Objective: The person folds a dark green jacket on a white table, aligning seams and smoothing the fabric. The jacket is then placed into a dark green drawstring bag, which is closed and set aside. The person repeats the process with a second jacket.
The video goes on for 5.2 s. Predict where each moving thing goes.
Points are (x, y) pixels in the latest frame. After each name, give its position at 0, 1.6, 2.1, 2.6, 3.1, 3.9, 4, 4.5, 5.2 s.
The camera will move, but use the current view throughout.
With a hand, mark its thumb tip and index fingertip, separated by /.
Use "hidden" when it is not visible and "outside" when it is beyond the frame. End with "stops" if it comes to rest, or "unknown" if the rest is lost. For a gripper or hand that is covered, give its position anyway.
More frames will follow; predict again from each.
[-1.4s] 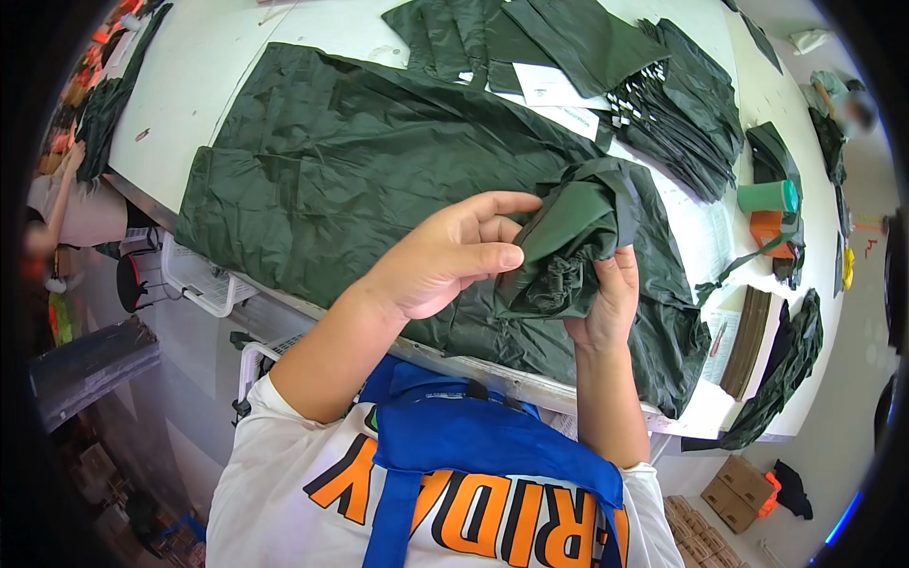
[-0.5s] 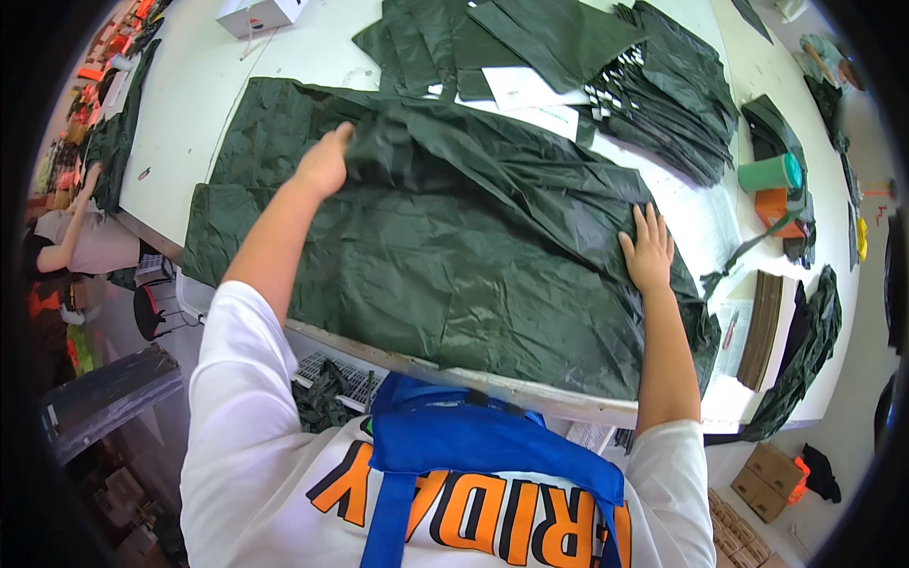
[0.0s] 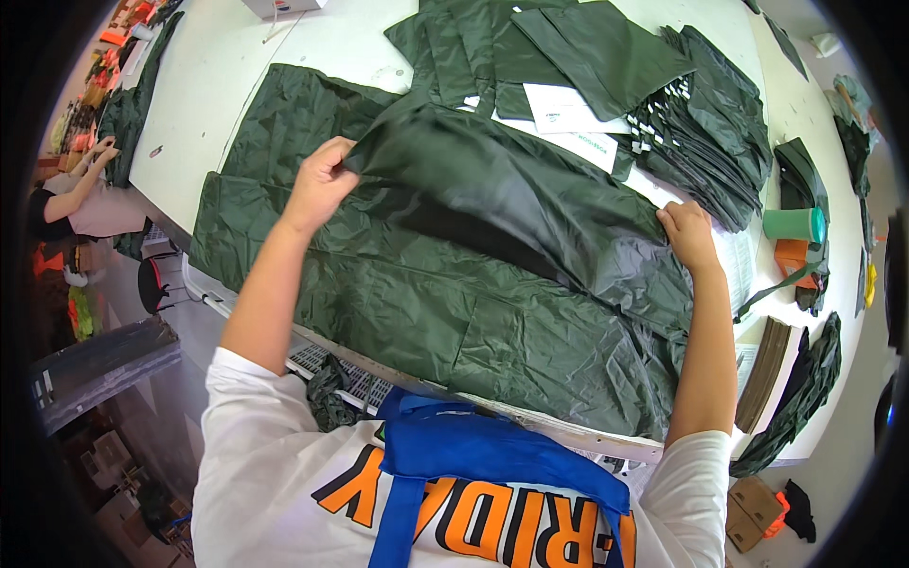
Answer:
dark green jacket: (454, 256) (446, 235) (410, 296) (490, 341) (498, 328) (462, 322) (462, 322) (494, 323) (382, 273)
left hand: (355, 172)/(365, 159) (405, 104)/(403, 96) (293, 272)/(290, 269) (377, 310)/(374, 270) (393, 303)/(392, 264) (413, 291)/(416, 250) (462, 273)/(486, 240) (516, 260)/(529, 253) (250, 261)/(249, 267)
right hand: (657, 213)/(663, 217) (654, 214)/(663, 209) (620, 421)/(622, 420) (658, 387)/(656, 368) (721, 359)/(721, 347) (537, 346)/(555, 311) (567, 339)/(578, 308) (649, 285)/(658, 290) (542, 241)/(556, 257)

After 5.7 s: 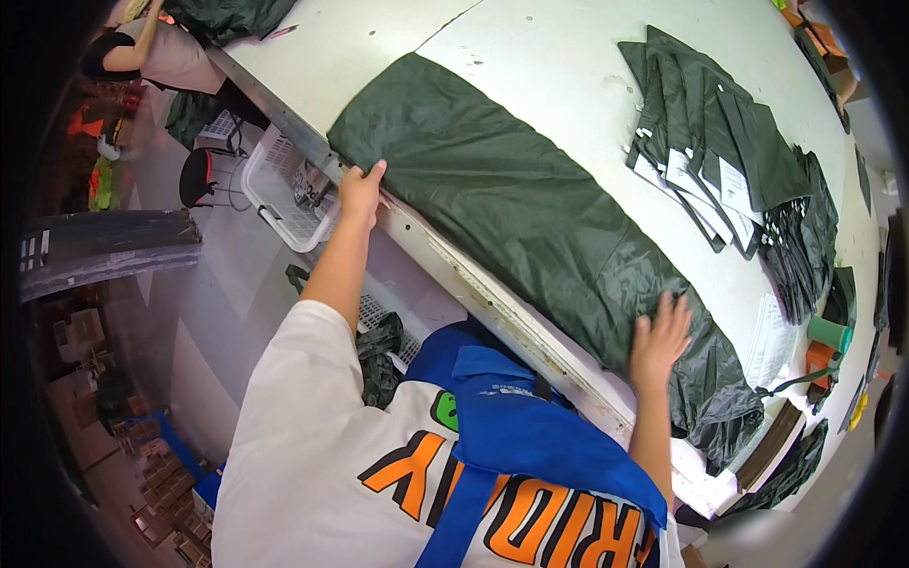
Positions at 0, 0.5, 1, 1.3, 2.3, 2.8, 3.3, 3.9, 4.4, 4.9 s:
dark green jacket: (547, 227) (564, 244) (707, 374) (722, 377) (689, 367) (691, 364) (689, 366) (743, 396) (709, 405) (702, 363)
left hand: (382, 161)/(377, 163) (418, 173)/(418, 164) (781, 407)/(806, 352) (686, 434)/(715, 430) (568, 334)/(603, 327) (655, 336)/(670, 298) (620, 284)/(617, 244) (731, 452)/(763, 423) (677, 403)/(701, 351) (681, 343)/(689, 358)
right hand: (648, 317)/(672, 295) (603, 334)/(655, 311) (563, 336)/(600, 309) (579, 364)/(585, 328) (746, 413)/(746, 415) (738, 389)/(755, 382) (749, 401)/(767, 390) (711, 394)/(714, 363) (686, 477)/(678, 473) (697, 420)/(687, 405)

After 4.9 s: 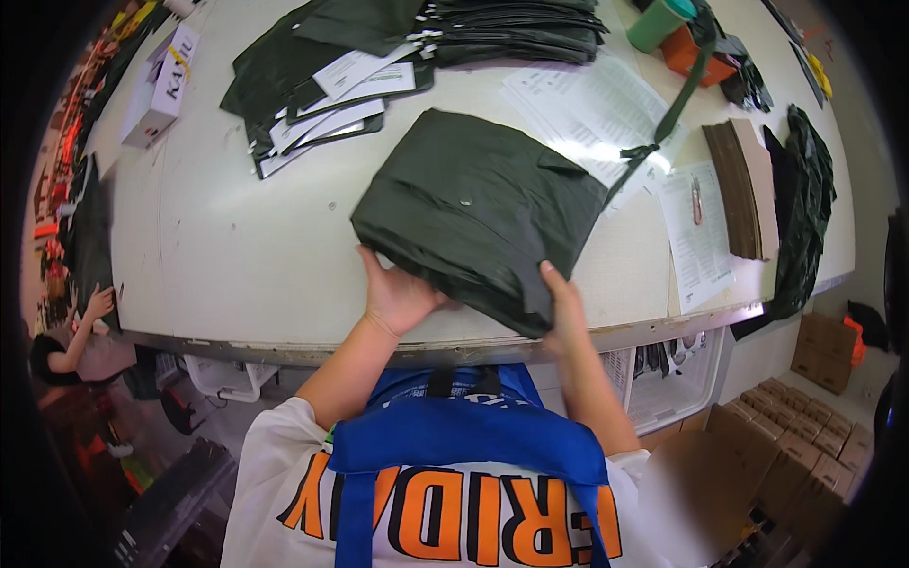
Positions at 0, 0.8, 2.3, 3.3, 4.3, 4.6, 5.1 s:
dark green jacket: (480, 213) (431, 241) (396, 320) (429, 286) (456, 199) (472, 197) (501, 196)
dark green bag with white label: (320, 60) (320, 60) (320, 60) (323, 63) (325, 236) (323, 239) (329, 247)
left hand: (366, 243)/(442, 229) (380, 286)/(402, 273) (345, 267)/(358, 231) (321, 83)/(312, 69) (329, 307)/(291, 288) (338, 313)/(299, 292) (347, 321)/(303, 299)
right hand: (545, 264)/(537, 256) (496, 244)/(494, 244) (469, 334)/(433, 282) (484, 325)/(480, 267) (444, 261)/(454, 217) (456, 259)/(454, 223) (492, 250)/(473, 245)

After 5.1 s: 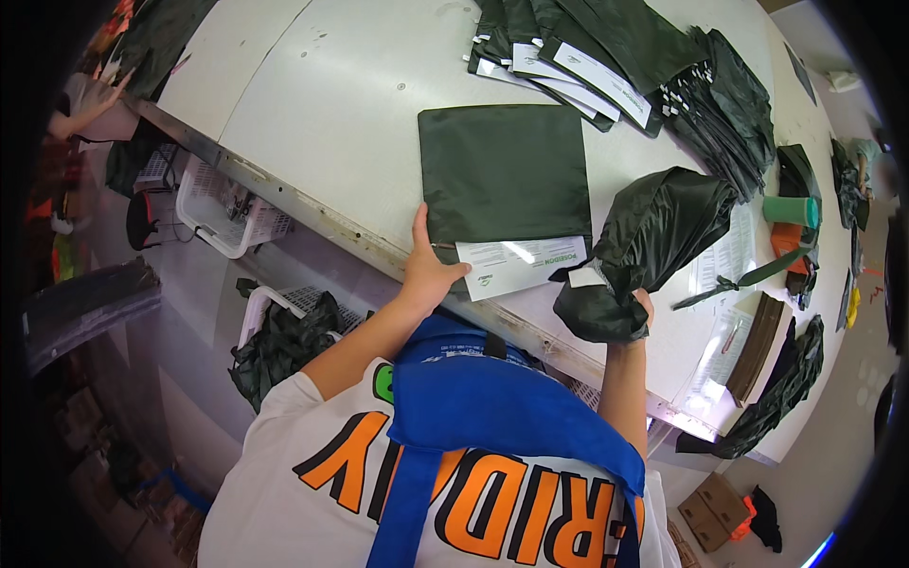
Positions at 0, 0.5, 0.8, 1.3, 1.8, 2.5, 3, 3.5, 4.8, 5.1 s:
dark green jacket: (642, 248) (635, 235) (628, 229) (625, 237) (535, 273) (563, 307) (595, 297) (596, 309) (580, 309) (554, 273)
dark green bag with white label: (504, 185) (507, 178) (520, 169) (525, 165) (567, 155) (553, 149) (665, 206) (667, 217) (637, 231) (605, 207)
left hand: (465, 258)/(427, 207) (468, 297)/(481, 272) (465, 267)/(477, 237) (456, 241)/(480, 215) (498, 198)/(533, 178) (597, 240)/(610, 221) (532, 251)/(562, 213) (571, 232)/(587, 221) (525, 297)/(533, 287) (500, 240)/(512, 235)
right hand: (634, 288)/(616, 273) (626, 271)/(616, 246) (612, 269)/(607, 238) (611, 288)/(615, 253) (585, 341)/(589, 280) (570, 298)/(615, 249) (622, 284)/(635, 254) (627, 281)/(631, 257) (610, 278)/(624, 262) (606, 266)/(608, 268)

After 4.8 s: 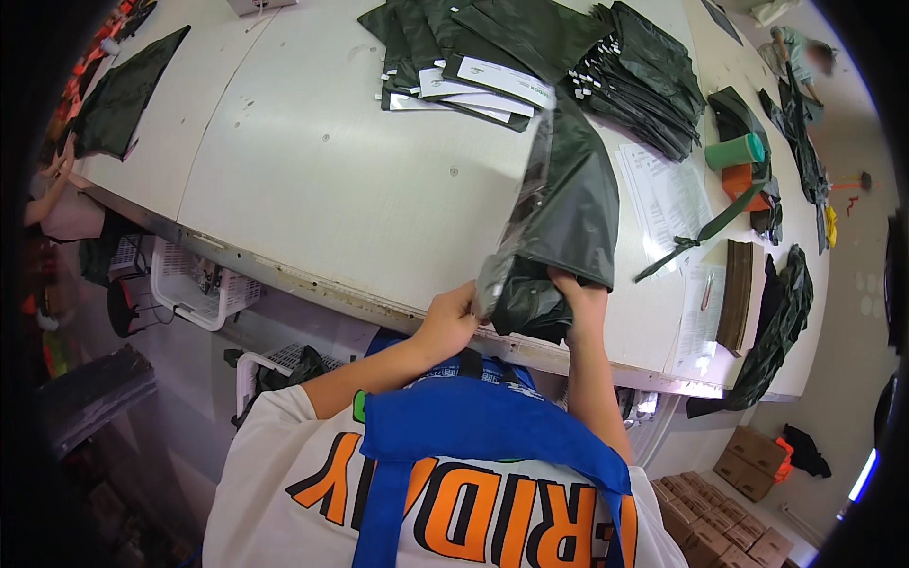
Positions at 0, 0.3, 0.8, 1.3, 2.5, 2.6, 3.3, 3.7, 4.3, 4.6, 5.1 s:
dark green jacket: (533, 302) (504, 275) (504, 301) (498, 295) (501, 323) (499, 327) (488, 233) (517, 220) (532, 228) (526, 228) hidden
dark green bag with white label: (561, 213) (528, 201) (522, 204) (524, 200) (507, 234) (505, 239) (532, 286) (517, 281) (528, 292) stops
left hand: (479, 304)/(484, 294) (443, 257)/(455, 249) (518, 277)/(495, 219) (503, 275)/(492, 225) (460, 313)/(458, 267) (459, 313)/(458, 267) (480, 222)/(462, 205) (507, 247)/(494, 223) (533, 267)/(514, 245) (530, 256)/(512, 235) (533, 268)/(516, 230)
right hand: (552, 265)/(567, 247) (552, 256)/(557, 257) (533, 263)/(532, 242) (502, 242)/(515, 209) (552, 283)/(566, 279) (549, 281)/(560, 281) (550, 264)/(549, 250) (532, 222)/(540, 190) (535, 236)/(542, 203) (540, 239)/(551, 214) (544, 249)/(552, 222)

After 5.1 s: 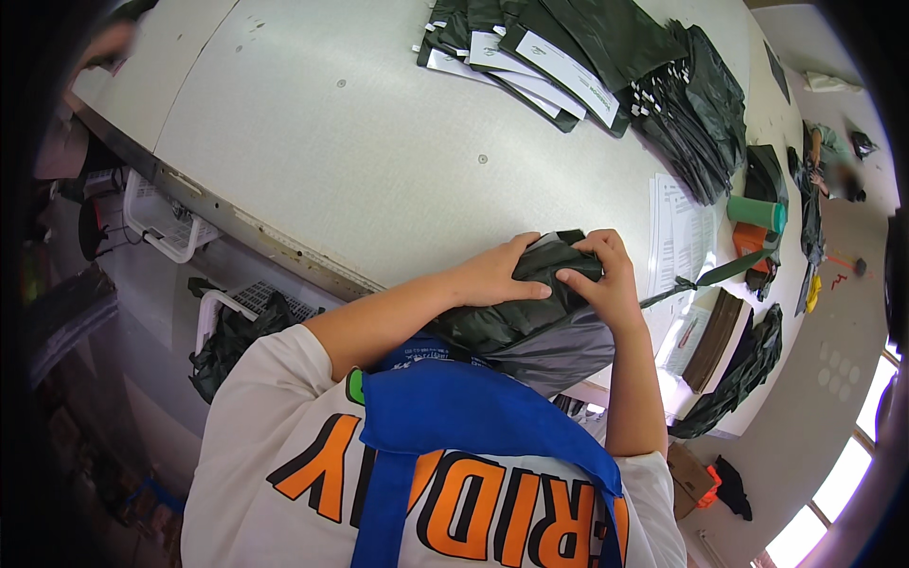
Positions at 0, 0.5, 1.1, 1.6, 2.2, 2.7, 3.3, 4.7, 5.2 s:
dark green bag with white label: (528, 319) (536, 323) (536, 324) (532, 318) (528, 315) (530, 306) (525, 295) (572, 277) (562, 268)
left hand: (545, 293)/(533, 239) (545, 300)/(549, 271) (528, 285)/(522, 278) (528, 259)/(523, 249) (531, 251)/(528, 246) (530, 260)/(527, 262) (451, 267)/(455, 253) (507, 284)/(495, 283) (498, 297)/(485, 294)
right hand: (561, 275)/(576, 249) (571, 265)/(578, 255) (579, 283)/(586, 272) (565, 276)/(577, 258) (535, 262)/(541, 256) (556, 265)/(581, 256) (552, 251)/(560, 237) (512, 293)/(514, 273) (494, 297)/(500, 286)

